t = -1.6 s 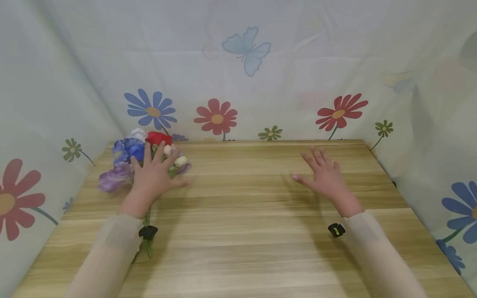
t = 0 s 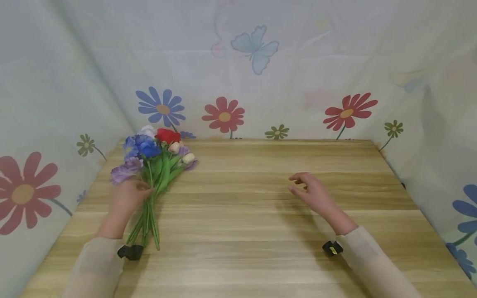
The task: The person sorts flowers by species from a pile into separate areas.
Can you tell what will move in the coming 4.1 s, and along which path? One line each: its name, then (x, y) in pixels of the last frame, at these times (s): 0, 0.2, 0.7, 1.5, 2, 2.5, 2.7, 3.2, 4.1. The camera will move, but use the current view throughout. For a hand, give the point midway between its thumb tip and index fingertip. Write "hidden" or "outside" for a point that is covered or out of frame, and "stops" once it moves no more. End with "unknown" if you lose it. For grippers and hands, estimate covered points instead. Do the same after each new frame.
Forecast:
blue rose: (147, 148) (147, 148) (149, 144) (181, 127) (201, 118) (221, 114) (228, 114) (245, 113) (249, 114)
left hand: (149, 188) (151, 191) (150, 188) (176, 170) (197, 162) (215, 160) (222, 159) (238, 159) (241, 158)
right hand: (284, 182) (281, 183) (273, 182) (265, 173) (255, 169) (241, 169) (238, 170) (238, 172) (242, 173)

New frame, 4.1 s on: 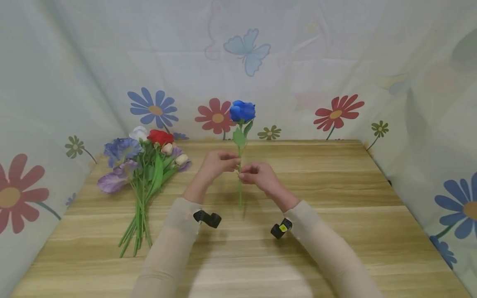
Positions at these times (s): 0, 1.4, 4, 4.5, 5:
blue rose: (242, 114) (305, 131) hidden hidden (360, 145)
white rose: (138, 134) (138, 134) (138, 135) (138, 130) (141, 121)
left hand: (235, 158) (161, 169) (140, 192) (140, 191) (141, 185)
right hand: (236, 173) (309, 174) unknown

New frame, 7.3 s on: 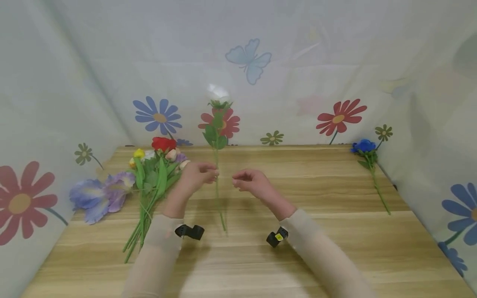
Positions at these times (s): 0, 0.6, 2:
white rose: (218, 98) (222, 97) (243, 94)
left hand: (213, 169) (220, 167) (195, 168)
right hand: (229, 179) (219, 183) (254, 179)

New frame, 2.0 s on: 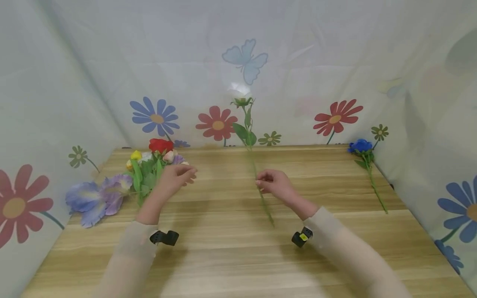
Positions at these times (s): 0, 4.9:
white rose: (241, 94) (343, 146)
blue iris: (86, 202) (138, 131)
left hand: (193, 169) (153, 167)
right hand: (252, 180) (357, 187)

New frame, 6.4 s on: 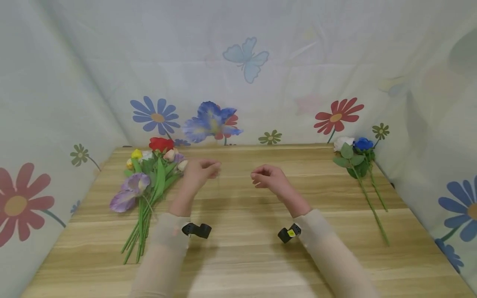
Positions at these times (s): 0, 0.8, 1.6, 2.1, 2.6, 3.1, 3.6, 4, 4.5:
blue iris: (211, 123) (222, 124) (225, 125) (239, 125) (263, 135) (283, 146) (298, 158) (296, 164) (296, 163)
left hand: (216, 162) (226, 164) (229, 164) (222, 166) (190, 179) (158, 191) (149, 205) (148, 209) (145, 208)
right hand: (247, 174) (227, 181) (228, 183) (241, 183) (268, 188) (292, 195) (306, 201) stops

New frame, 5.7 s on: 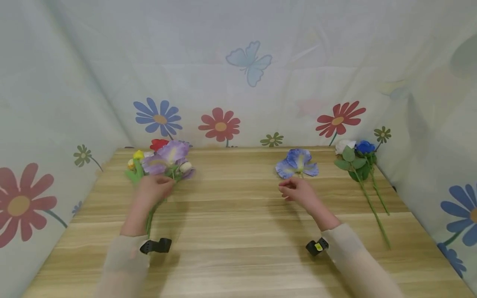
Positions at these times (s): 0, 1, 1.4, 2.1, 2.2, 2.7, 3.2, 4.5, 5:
purple iris: (167, 157) (217, 143) (220, 142) (239, 139) (248, 137) (287, 131) (301, 135) (298, 150) (298, 149)
left hand: (171, 182) (217, 166) (221, 165) (218, 170) (212, 172) (176, 180) (152, 184) (145, 207) (143, 200)
right hand: (274, 186) (225, 192) (224, 195) (245, 187) (252, 185) (286, 174) (299, 175) (301, 185) (301, 183)

